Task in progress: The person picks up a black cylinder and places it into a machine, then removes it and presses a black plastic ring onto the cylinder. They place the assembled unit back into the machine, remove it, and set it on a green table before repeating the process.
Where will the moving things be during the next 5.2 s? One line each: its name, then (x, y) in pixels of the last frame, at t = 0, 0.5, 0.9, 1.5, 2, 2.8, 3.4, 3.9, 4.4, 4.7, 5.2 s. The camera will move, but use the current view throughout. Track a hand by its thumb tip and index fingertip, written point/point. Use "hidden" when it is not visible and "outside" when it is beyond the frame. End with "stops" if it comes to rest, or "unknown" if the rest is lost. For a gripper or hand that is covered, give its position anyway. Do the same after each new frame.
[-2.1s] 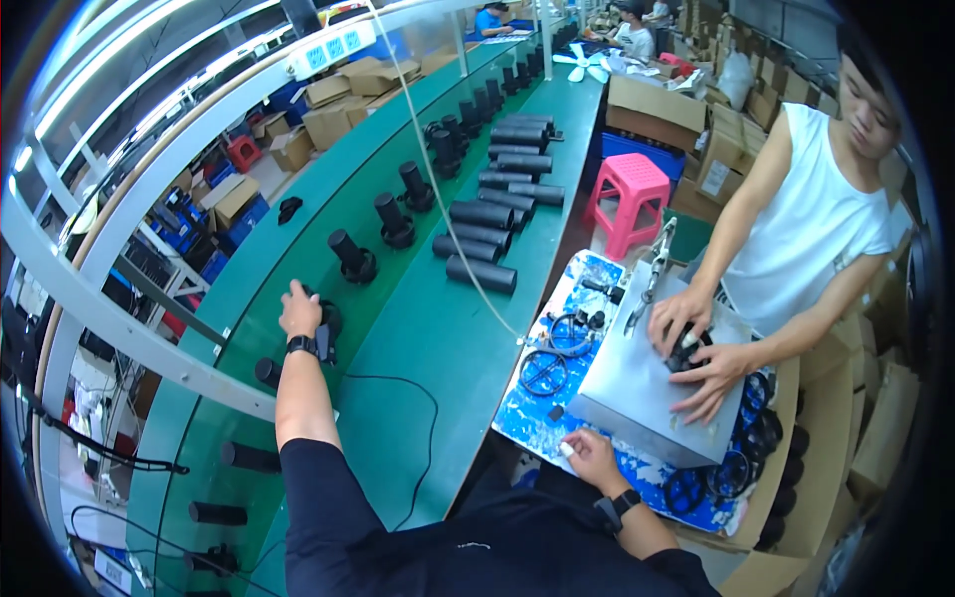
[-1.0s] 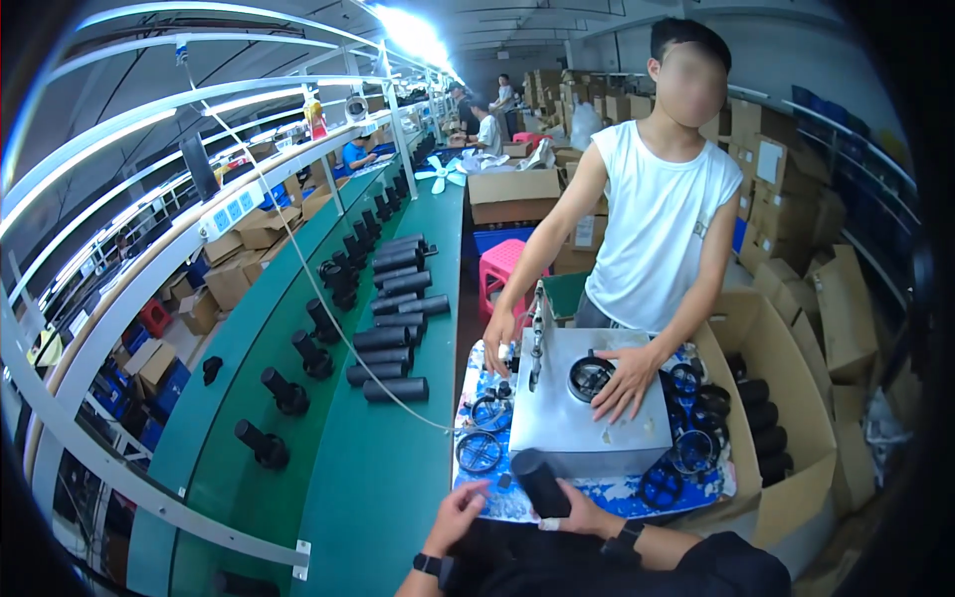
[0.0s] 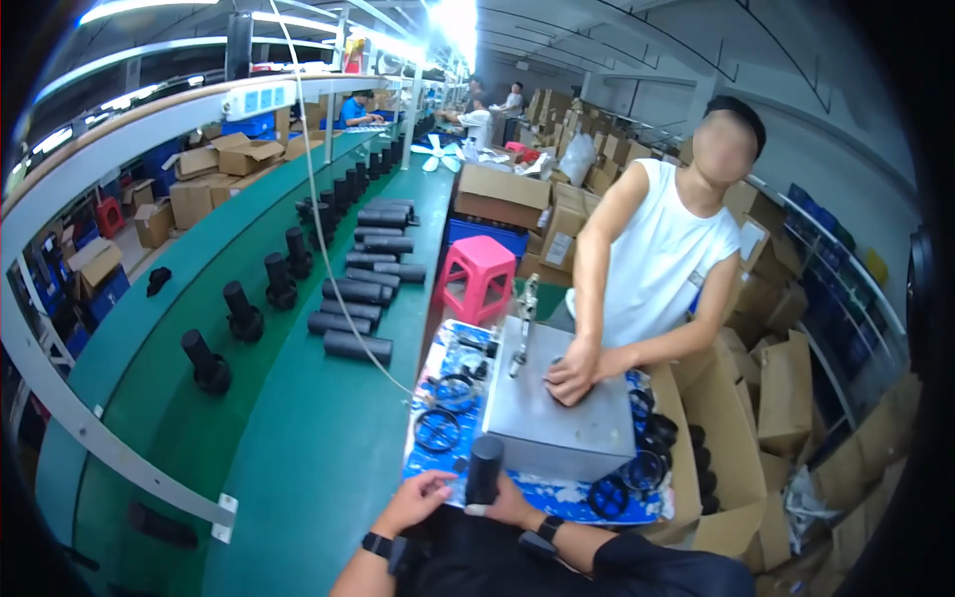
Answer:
black perforated cylinder: (483, 472) (491, 448) (490, 449) (604, 354) (582, 353) (589, 354) (593, 354) (542, 446) (467, 484) (284, 394) (246, 365)
black perforated cylinder: hidden hidden hidden hidden hidden hidden hidden (193, 464) (193, 464) (193, 464) (285, 480)
black plastic ring: (566, 382) (566, 382) (566, 382) (566, 382) (566, 382) (566, 382) (566, 382) (505, 439) (451, 459) (295, 406) (259, 379)
left hand: (449, 493)/(454, 477) (454, 494)/(459, 470) (456, 494)/(447, 457) (442, 492)/(443, 476) (435, 487)/(436, 476) (457, 342)/(454, 336) (463, 379)/(461, 365) (496, 539)/(490, 508) (464, 532)/(470, 513) (277, 397)/(262, 368) (192, 383)/(167, 352)
right hand: (463, 512)/(470, 477) (453, 492)/(464, 451) (484, 454)/(485, 431) (593, 356)/(610, 332) (561, 375)/(583, 343) (564, 375)/(576, 347) (568, 374)/(579, 346) (509, 487)/(508, 458) (454, 506)/(448, 489) (479, 501)/(473, 489) (477, 498)/(475, 494)

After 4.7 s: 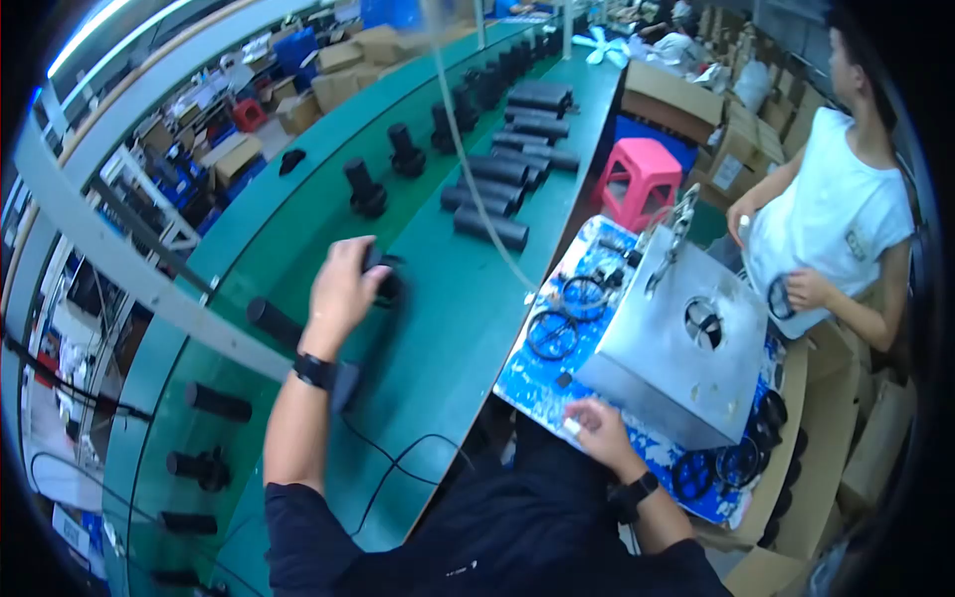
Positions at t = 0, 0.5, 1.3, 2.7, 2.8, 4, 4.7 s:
black perforated cylinder: (373, 269) (334, 236) stops
black perforated cylinder: (278, 324) (361, 352) (564, 402) (595, 367) (589, 365) (613, 410) (610, 418)
black plastic ring: (388, 282) (345, 251) stops
left hand: (381, 272)/(369, 241) (305, 255)/(282, 227) (524, 393)/(536, 353) (530, 401)/(570, 392) (531, 401)/(571, 390) (547, 403)/(555, 397) (545, 403)/(553, 396)
right hand: (566, 426)/(566, 411) (567, 422)/(566, 417) (560, 433)/(572, 398) (579, 417)/(579, 368) (579, 415)/(577, 368) (579, 441)/(601, 404) (573, 447)/(595, 410)

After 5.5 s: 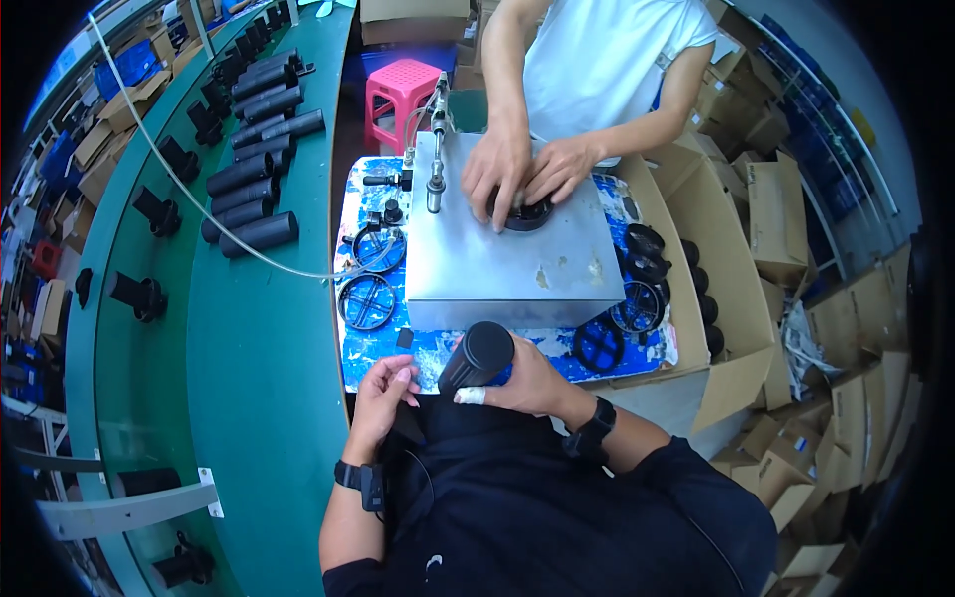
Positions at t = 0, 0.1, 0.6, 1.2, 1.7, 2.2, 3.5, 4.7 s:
black perforated cylinder: (476, 363) (485, 361) (585, 211) (583, 140) (537, 162) (541, 165) outside (122, 300)
black plastic ring: (521, 206) (521, 206) (521, 206) (521, 206) (521, 206) (521, 206) (383, 400) (137, 309)
left hand: (407, 370)/(411, 358) (406, 371)/(411, 358) (517, 311)/(521, 288) (533, 236)/(523, 220) (384, 286)/(386, 269) (369, 207)/(368, 194) (455, 479)/(426, 470) (138, 382)/(109, 361)
right hand: (463, 398)/(465, 343) (475, 397)/(473, 339) (569, 218)/(552, 196) (563, 160)/(553, 143) (504, 184)/(533, 149) (510, 199)/(526, 154) (423, 439)/(416, 443) (436, 393)/(432, 384)

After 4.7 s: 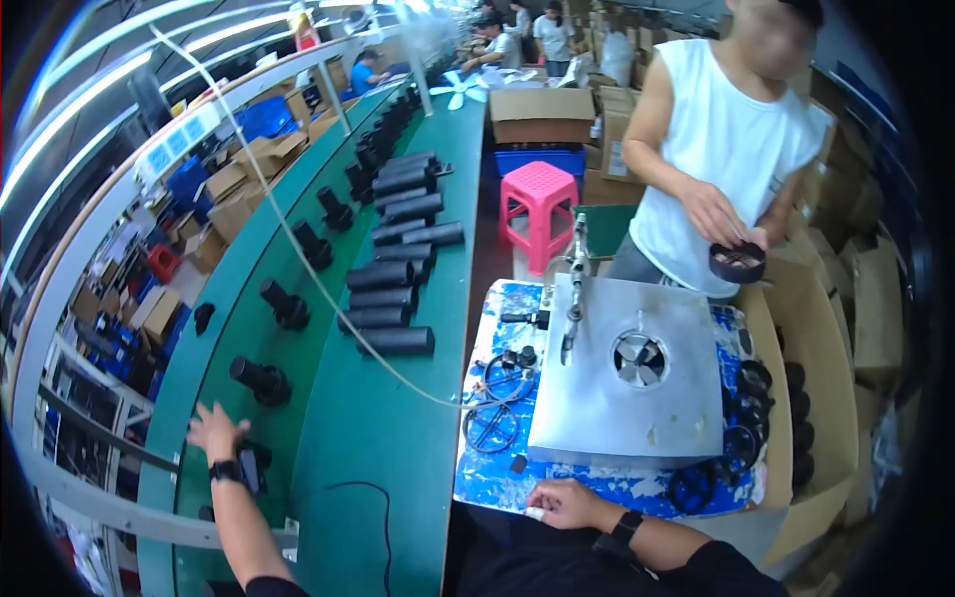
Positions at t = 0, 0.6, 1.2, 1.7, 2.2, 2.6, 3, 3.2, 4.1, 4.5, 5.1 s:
black perforated cylinder: hidden (517, 538) (537, 490) (525, 494) (527, 499) (548, 509) (549, 499) stops
left hand: (244, 428)/(218, 400) (489, 541)/(482, 491) (518, 511)/(518, 477) (512, 516)/(508, 473) (513, 515)/(513, 471) (527, 518)/(522, 479) stops
right hand: (532, 512)/(531, 504) (520, 532)/(522, 485) (515, 513)/(521, 476) (532, 488)/(535, 456) (542, 488)/(547, 450) (537, 513)/(541, 475) stops

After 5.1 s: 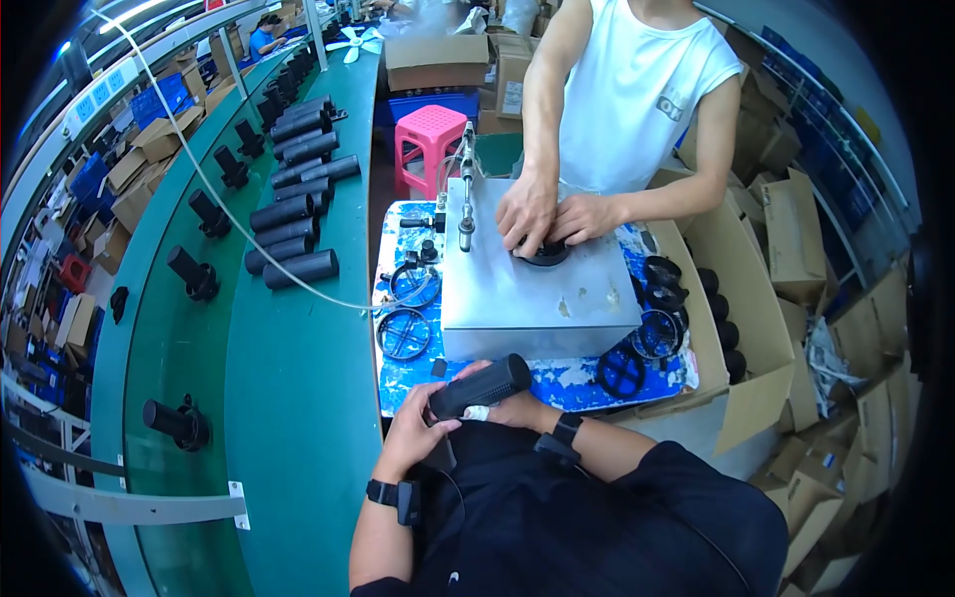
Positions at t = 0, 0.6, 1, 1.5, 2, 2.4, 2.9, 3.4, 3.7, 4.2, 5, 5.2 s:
black perforated cylinder: (479, 387) (479, 388) (496, 378) (570, 198) (548, 212) (554, 215) (545, 221) (546, 219) (546, 218) (557, 205) (464, 449) (443, 436)
black plastic ring: (545, 245) (545, 245) (545, 245) (545, 245) (545, 245) (545, 245) (545, 245) (545, 245) (545, 245) (555, 230) (447, 387) (428, 388)
left hand: (458, 426)/(445, 387) (457, 427)/(443, 387) (458, 421)/(444, 385) (450, 412)/(445, 387) (447, 413)/(446, 390) (442, 410)/(444, 394) (404, 236)/(406, 226) (415, 228)/(414, 226) (411, 225)/(405, 218) (423, 329)/(412, 296) (492, 485)/(465, 472) (470, 464)/(433, 441)
right hand: (464, 418)/(461, 381) (464, 418)/(461, 380) (481, 420)/(477, 365) (557, 216)/(568, 194) (537, 228)/(560, 187) (546, 238)/(552, 198) (544, 237)/(552, 189) (540, 245)/(552, 202) (541, 241)/(556, 203) (552, 216)/(566, 177) (472, 464)/(472, 475) (452, 439)/(438, 440)

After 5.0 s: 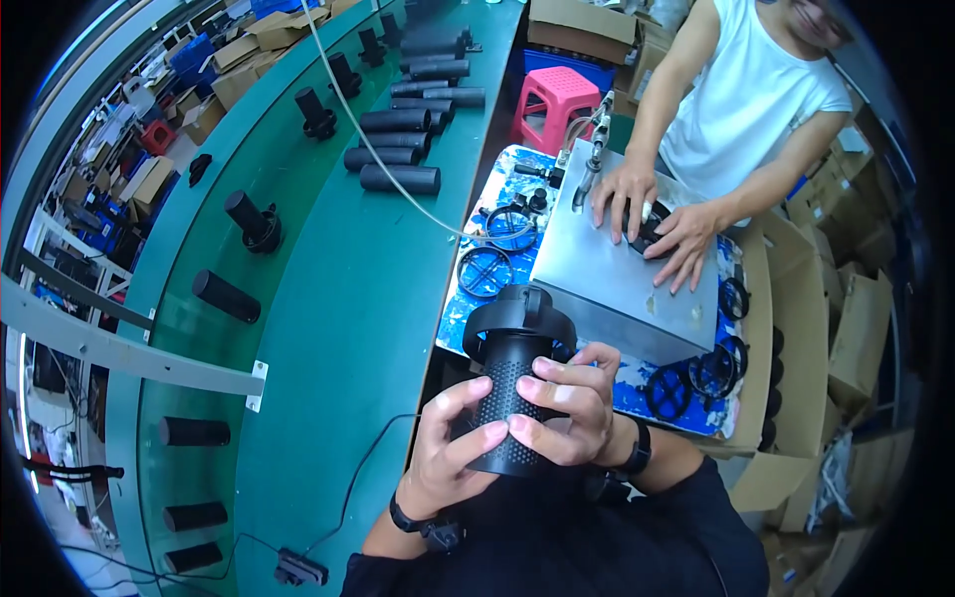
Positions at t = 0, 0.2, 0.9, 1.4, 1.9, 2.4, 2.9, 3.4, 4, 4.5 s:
black perforated cylinder: (513, 400) (495, 380) (285, 151) (305, 134) stops
black perforated cylinder: (225, 296) (225, 296) (225, 296) (241, 282) (429, 334) (703, 277) (686, 195) (661, 205) stops
black plastic ring: (519, 331) (498, 326) (297, 163) (314, 147) stops
left hand: (521, 447)/(507, 423) (510, 417)/(487, 381) (297, 147)/(275, 136) (242, 254)/(224, 232) (451, 372)/(443, 305) (476, 347)/(482, 328) (479, 349)/(486, 335) (477, 342)/(484, 330) (522, 181)/(525, 176) (510, 183)/(507, 158)
right hand: (514, 418)/(514, 429) (501, 386)/(492, 381) (519, 378)/(512, 370) (515, 370)/(511, 364) (490, 402)/(505, 328) (669, 288)/(693, 242) (666, 199)/(692, 178) (643, 222)/(666, 183) (649, 223)/(669, 189) (651, 220)/(670, 191)

